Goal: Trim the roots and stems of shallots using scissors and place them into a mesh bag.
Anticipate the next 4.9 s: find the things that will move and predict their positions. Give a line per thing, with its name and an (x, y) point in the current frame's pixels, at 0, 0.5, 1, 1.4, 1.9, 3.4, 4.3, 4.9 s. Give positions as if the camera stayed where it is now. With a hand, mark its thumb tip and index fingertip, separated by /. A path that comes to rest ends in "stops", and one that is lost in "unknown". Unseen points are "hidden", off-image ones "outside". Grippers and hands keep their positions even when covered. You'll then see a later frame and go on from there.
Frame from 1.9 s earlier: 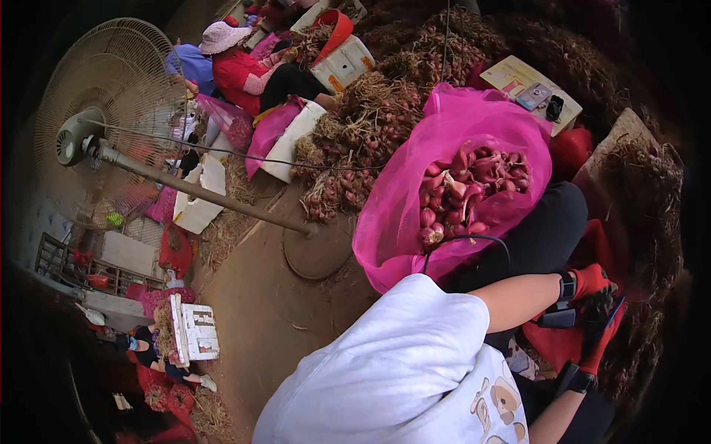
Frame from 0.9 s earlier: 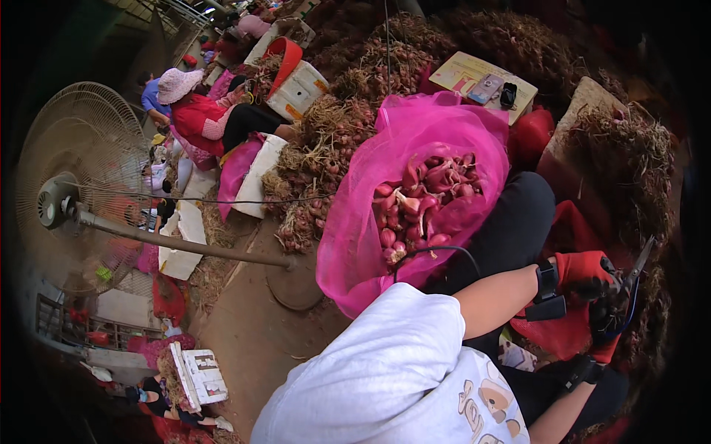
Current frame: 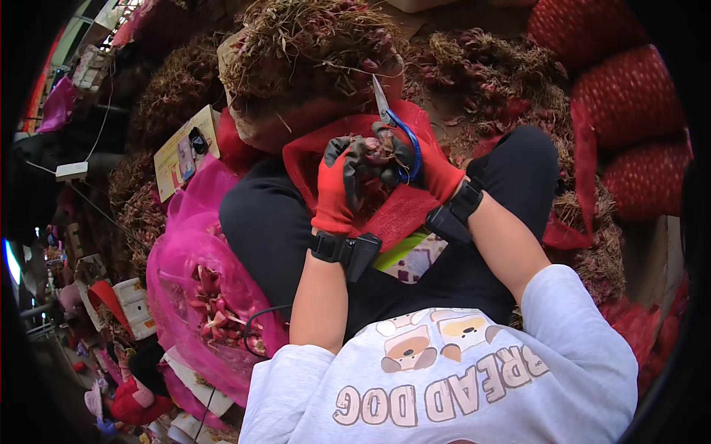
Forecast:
blue-handled scissors: (389, 118) (410, 104) (417, 94) (404, 106) (399, 106) (387, 117) (414, 101) (391, 151)
red shallot: (374, 150) (368, 142) (356, 141) (369, 139) (358, 146) (373, 151) (374, 143) (343, 139)
left hand: (364, 154)/(366, 143) (356, 146)/(364, 134) (331, 139)/(351, 138) (361, 144)/(374, 142) (371, 157)/(368, 140) (379, 163)/(377, 142) (353, 145)/(360, 135) (336, 146)/(346, 137)
right hand: (385, 123)/(372, 130) (394, 132)/(386, 128) (394, 119)/(386, 119) (387, 132)/(380, 132) (387, 129)/(382, 124) (384, 139)/(379, 134) (401, 122)/(387, 127) (390, 181)/(405, 155)

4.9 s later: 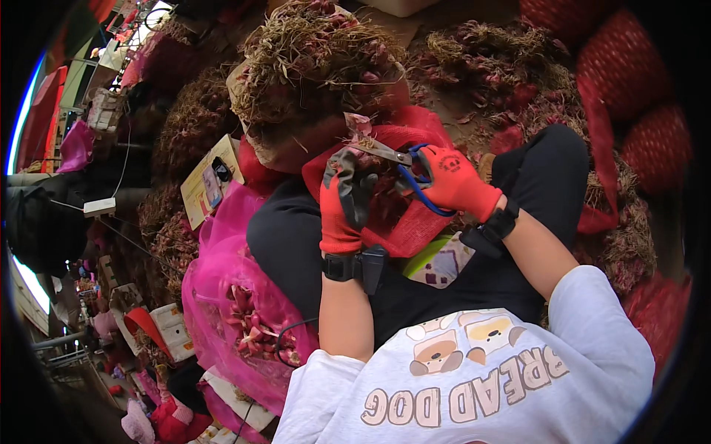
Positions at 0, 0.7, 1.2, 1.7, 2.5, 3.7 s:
blue-handled scissors: (402, 159) (407, 164) (402, 147) (409, 137) (413, 190) (413, 186)
red shallot: (353, 153) (352, 159) (394, 194) (359, 176) (363, 185) (346, 186)
left hand: (347, 162)/(356, 151) (347, 164)/(350, 151) (398, 200)/(387, 174) (357, 184)/(361, 171) (368, 193)/(367, 178) (353, 193)/(333, 173)
right hand: (405, 188)/(417, 161) (417, 182)/(421, 171) (396, 178)/(396, 177) (407, 164)/(413, 157) (418, 208)/(431, 197) (420, 217)/(422, 213)

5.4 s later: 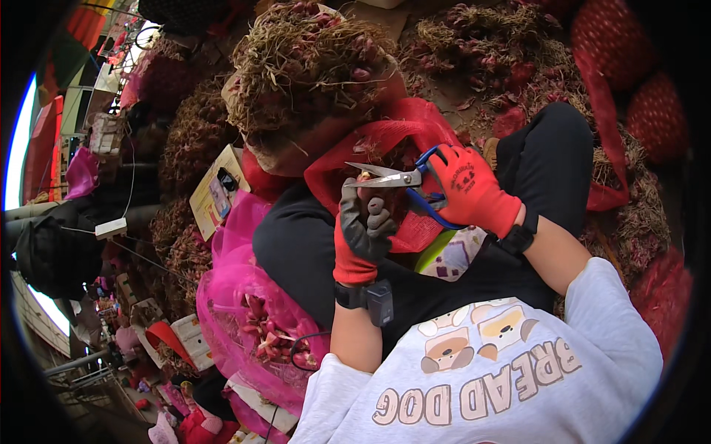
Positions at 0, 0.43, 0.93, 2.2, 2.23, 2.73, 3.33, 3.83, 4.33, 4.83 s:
red shallot: (364, 183) (361, 180) (366, 180) (359, 190) (360, 191) (353, 194) (361, 190) (353, 176) stops
left hand: (345, 181)/(368, 182) (346, 181)/(358, 169) (356, 189)/(362, 168) (345, 181)/(371, 177) (344, 180)/(372, 177) (340, 181)/(369, 181) (342, 183)/(366, 184) (337, 184)/(348, 168) (326, 182)/(342, 169) (335, 183)/(341, 166)
right hand: (426, 197)/(431, 168) (426, 197)/(429, 176) (411, 217)/(425, 177) (432, 203)/(436, 179) (433, 203)/(437, 179) (439, 195)/(442, 167) (445, 194)/(446, 173) (427, 197)/(437, 168) (428, 195)/(438, 171) (440, 200)/(446, 181)

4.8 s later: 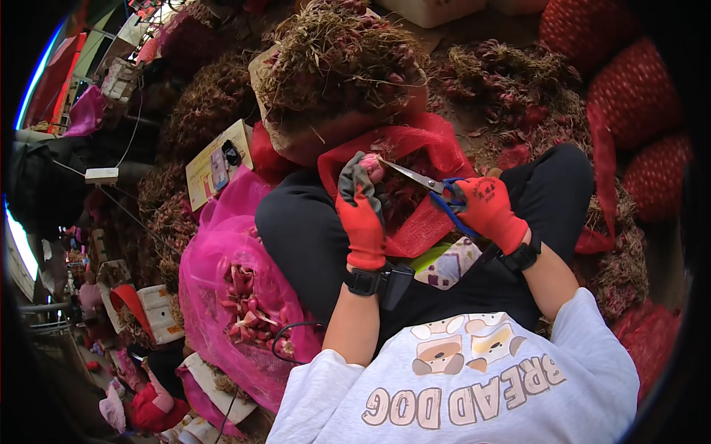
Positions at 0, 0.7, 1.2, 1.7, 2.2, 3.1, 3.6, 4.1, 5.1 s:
blue-handled scissors: (433, 186) (447, 136) (433, 154) (450, 137) (455, 128) (449, 132) (442, 141) (443, 134) (433, 134)
red shallot: (371, 168) (412, 173) (404, 175) (416, 168) (422, 159) (424, 169) (433, 185) (428, 177) (415, 174)
left hand: (357, 170)/(364, 156) (399, 180)/(399, 165) (383, 182)/(389, 178) (403, 175)/(394, 158) (418, 188)/(408, 180) (425, 190)/(415, 163) (417, 209)/(414, 189) (422, 199)/(416, 187) (411, 188)/(400, 162)
right hand: (447, 209)/(455, 193) (432, 163)/(420, 162) (417, 181)/(415, 174) (432, 166)/(428, 162) (440, 157)/(430, 149) (439, 153)/(432, 158) (439, 166)/(423, 170) (435, 162)/(425, 160) (426, 166)/(416, 162)

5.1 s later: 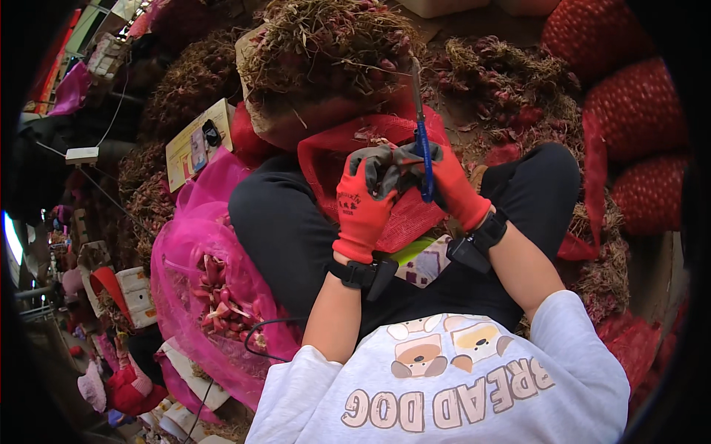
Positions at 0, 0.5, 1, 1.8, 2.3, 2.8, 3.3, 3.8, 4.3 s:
blue-handled scissors: (421, 127) (432, 122) (408, 150) (410, 135) (411, 143) (399, 179) (399, 184) (405, 177) (402, 178)
red shallot: (399, 168) (398, 153) (388, 166) (400, 183) (385, 164) (355, 155) (340, 160) (333, 154) (334, 155)
left hand: (393, 182)/(383, 154) (389, 172)/(390, 163) (384, 180)/(385, 171) (390, 178)/(394, 168) (389, 174)/(384, 151) (355, 162)/(351, 154) (320, 157)/(336, 155) (344, 157)/(330, 145) (345, 154)/(343, 148)
right hand: (411, 160)/(400, 155) (413, 161)/(408, 149) (395, 173)/(396, 159) (416, 165)/(407, 173) (408, 170)/(404, 167) (411, 201)/(406, 196) (412, 201)/(415, 195) (417, 194)/(418, 187) (416, 195)/(417, 186)

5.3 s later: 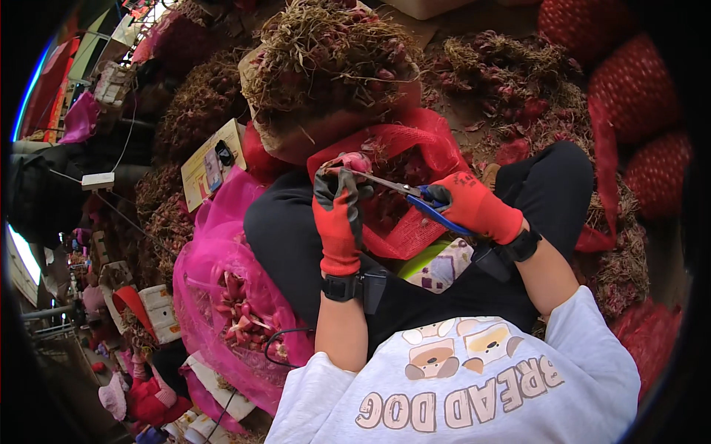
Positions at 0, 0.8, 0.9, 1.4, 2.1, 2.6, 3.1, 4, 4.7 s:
blue-handled scissors: (410, 192) (412, 154) (414, 150) (415, 158) (428, 143) (431, 136) (445, 131) (457, 123) (459, 131)
red shallot: (355, 164) (401, 183) (399, 180) (402, 178) (400, 184) (407, 170) (416, 166) stops
left hand: (345, 171)/(346, 164) (394, 182)/(394, 170) (392, 180)/(391, 166) (397, 194)/(393, 179) (371, 173)/(368, 161) (410, 191)/(400, 164) (408, 189)/(401, 175) (395, 176)/(392, 169) (397, 182)/(395, 184)
right hand: (429, 213)/(432, 202) (416, 186)/(410, 185) (413, 186)/(407, 181) (408, 191)/(402, 172) (419, 185)/(404, 174) (422, 171)/(413, 164) (429, 166)/(418, 154) (431, 161)/(419, 149) (425, 170)/(416, 150)

